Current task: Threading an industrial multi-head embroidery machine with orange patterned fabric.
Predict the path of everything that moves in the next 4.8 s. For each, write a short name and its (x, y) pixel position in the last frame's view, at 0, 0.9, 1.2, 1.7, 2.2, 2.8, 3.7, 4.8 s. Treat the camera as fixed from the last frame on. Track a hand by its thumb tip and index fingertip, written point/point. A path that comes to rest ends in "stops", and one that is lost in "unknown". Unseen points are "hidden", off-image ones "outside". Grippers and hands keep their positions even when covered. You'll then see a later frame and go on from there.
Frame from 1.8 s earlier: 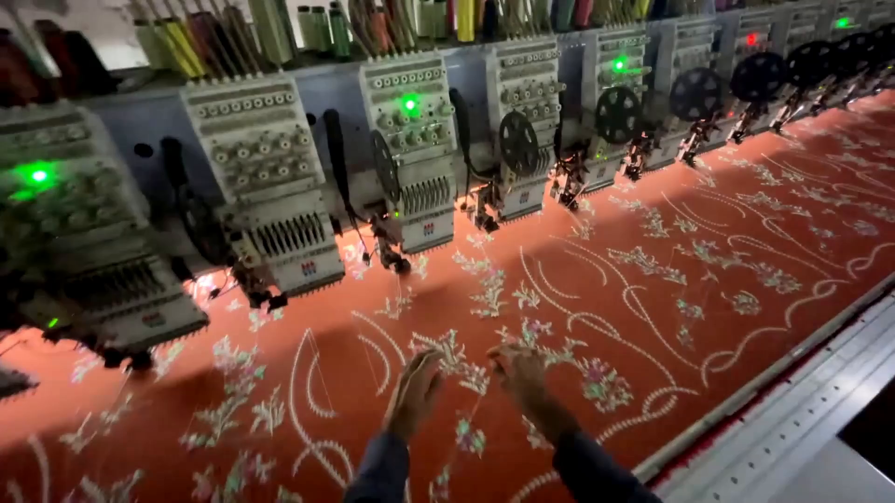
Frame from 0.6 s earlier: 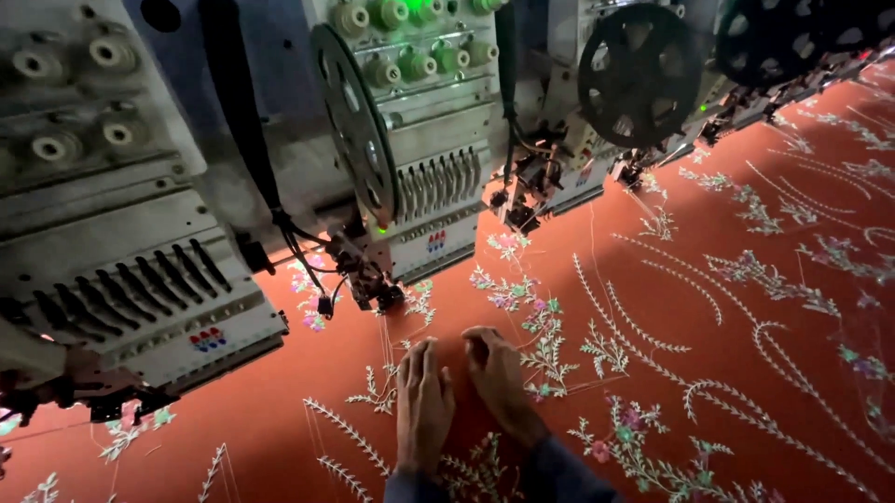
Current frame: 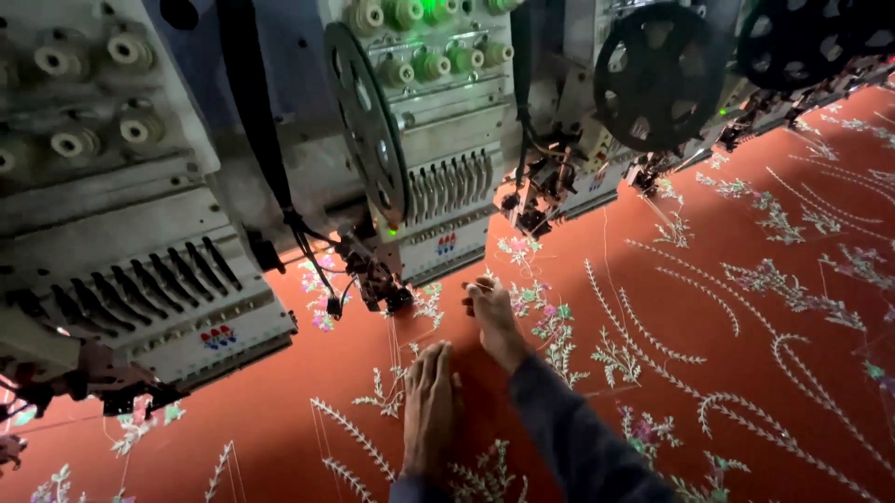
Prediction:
thin white thread: (480, 284) (451, 297) (456, 307) (477, 347) (465, 328) (458, 321) (468, 352) (448, 319)
left hand: (452, 375)/(448, 343) (450, 347)/(453, 326) (447, 350)/(454, 329) (451, 336)/(469, 323) (477, 357)/(479, 351) (472, 353)/(475, 360) (463, 352)/(475, 350) (477, 366)/(474, 355)
right hand: (470, 283)/(474, 278) (450, 280)/(473, 283) (461, 286)/(479, 277) (490, 375)/(493, 363) (457, 295)/(462, 285) (451, 296)/(462, 300) (499, 370)/(478, 363) (435, 291)/(448, 290)

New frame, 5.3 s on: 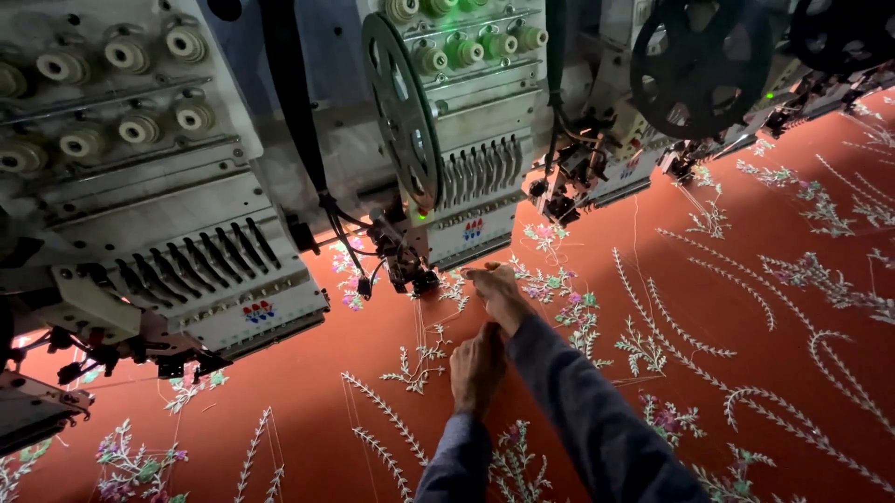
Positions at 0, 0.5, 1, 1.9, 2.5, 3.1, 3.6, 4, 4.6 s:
thin white thread: (475, 298) (486, 309) (482, 329) (465, 301) (475, 309) (483, 325) (482, 332) (475, 315) (452, 297)
left hand: (501, 338)/(500, 333) (485, 331)/(491, 330) (469, 318)/(483, 317) (481, 338)/(480, 335) (477, 334)/(483, 333) (475, 335)/(482, 336) (470, 310)/(482, 310) (476, 336)/(477, 335) (471, 332)/(475, 330)
right hand: (466, 278)/(483, 269) (490, 300)/(506, 283) (501, 355)/(501, 344) (457, 279)/(464, 280) (483, 295)/(475, 294) (498, 322)/(489, 327) (496, 349)/(488, 354) (484, 304)/(490, 299) (444, 275)/(457, 281)

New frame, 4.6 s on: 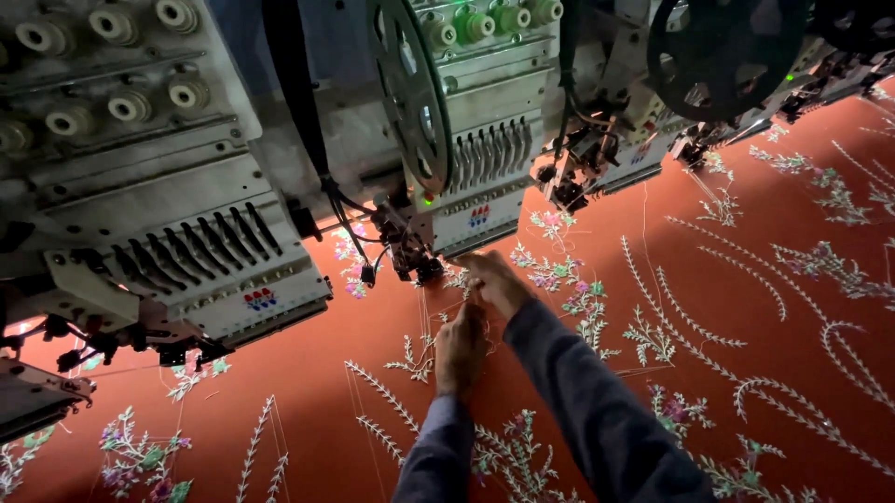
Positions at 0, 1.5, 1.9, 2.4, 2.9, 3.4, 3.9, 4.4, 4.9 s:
thin white thread: (460, 284) (474, 313) (482, 300) (458, 283) (457, 288) (471, 310) (482, 330) (482, 315) (482, 303)
left hand: (479, 320)/(484, 318) (461, 294)/(474, 298) (476, 328)/(478, 326) (473, 335)/(470, 313) (472, 326)/(473, 323) (457, 309)/(467, 308) (466, 300)/(483, 296) (466, 349)/(468, 346) (479, 368)/(481, 351)
right hand: (452, 261)/(466, 268) (474, 327)/(485, 314) (494, 296)/(497, 278) (448, 271)/(451, 270) (457, 279)/(476, 264) (479, 307)/(495, 285) (489, 351)/(490, 336) (509, 299)/(499, 295) (494, 263)/(494, 268)

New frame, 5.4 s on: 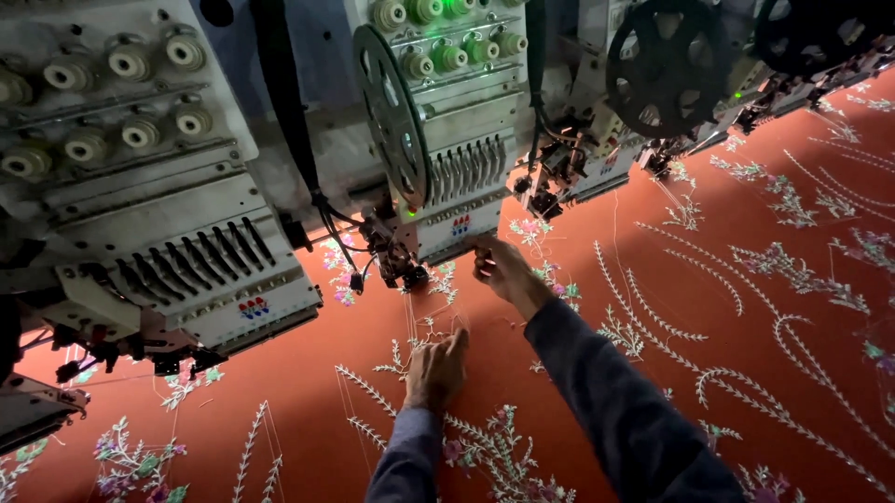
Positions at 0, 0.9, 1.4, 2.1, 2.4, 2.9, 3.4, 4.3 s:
thin white thread: (459, 296) (458, 308) (460, 299) (457, 312) (458, 314) (456, 307) (452, 315) (450, 312)
right hand: (476, 241)/(478, 245) (466, 266)/(465, 268) (468, 244)/(474, 247) (461, 263)/(458, 270) (462, 281)/(464, 285) (458, 250)/(467, 256) (455, 272)/(453, 275) (447, 257)/(455, 262)

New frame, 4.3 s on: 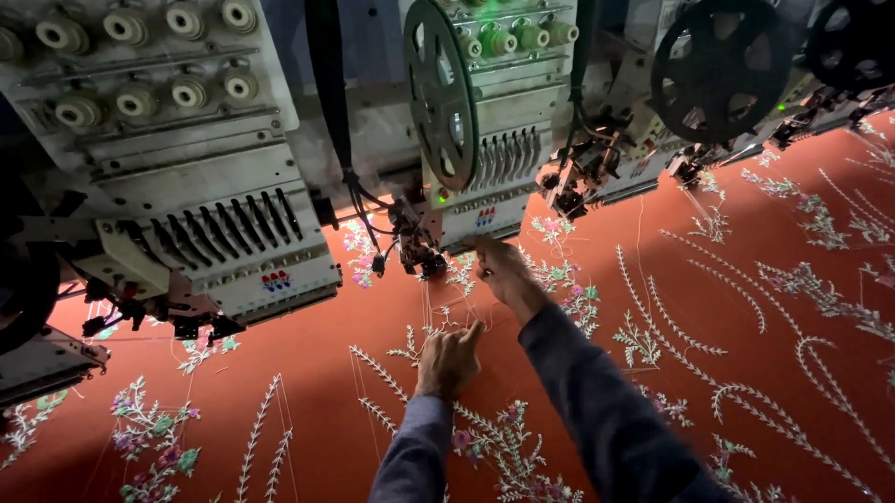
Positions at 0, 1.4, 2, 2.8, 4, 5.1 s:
left hand: (470, 350)/(482, 330) (468, 347)/(480, 326) (469, 348)/(480, 331) (469, 351)/(481, 333) (469, 352)/(478, 343) (480, 348)/(476, 350)
right hand: (470, 245)/(477, 251) (474, 246)/(472, 250) (476, 253)/(476, 252) (470, 252)/(461, 251) (445, 261)/(440, 264) (478, 299)/(466, 290)

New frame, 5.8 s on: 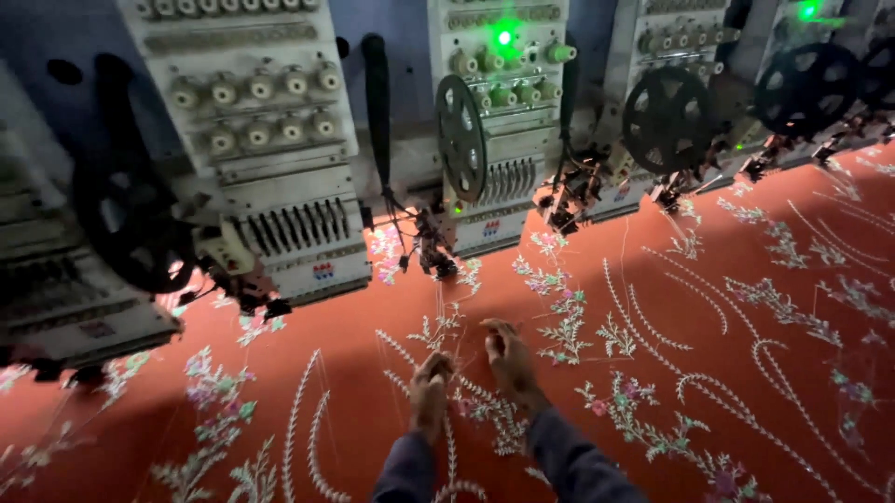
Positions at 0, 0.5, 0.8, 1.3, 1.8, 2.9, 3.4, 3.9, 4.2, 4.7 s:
thin white thread: (466, 347) (384, 450) (328, 495) (366, 499) (408, 432) (571, 491) outside outside hidden hidden
left hand: (441, 381)/(450, 375) (327, 472)/(349, 474) outside outside/(355, 489) (391, 429)/(411, 420) (569, 485)/(552, 465) outside outside unknown
right hand: (489, 337)/(481, 323) (427, 429)/(423, 406) (389, 456)/(380, 435) (403, 475)/(373, 455) (407, 439)/(415, 455) outside/(569, 495) outside outside unknown

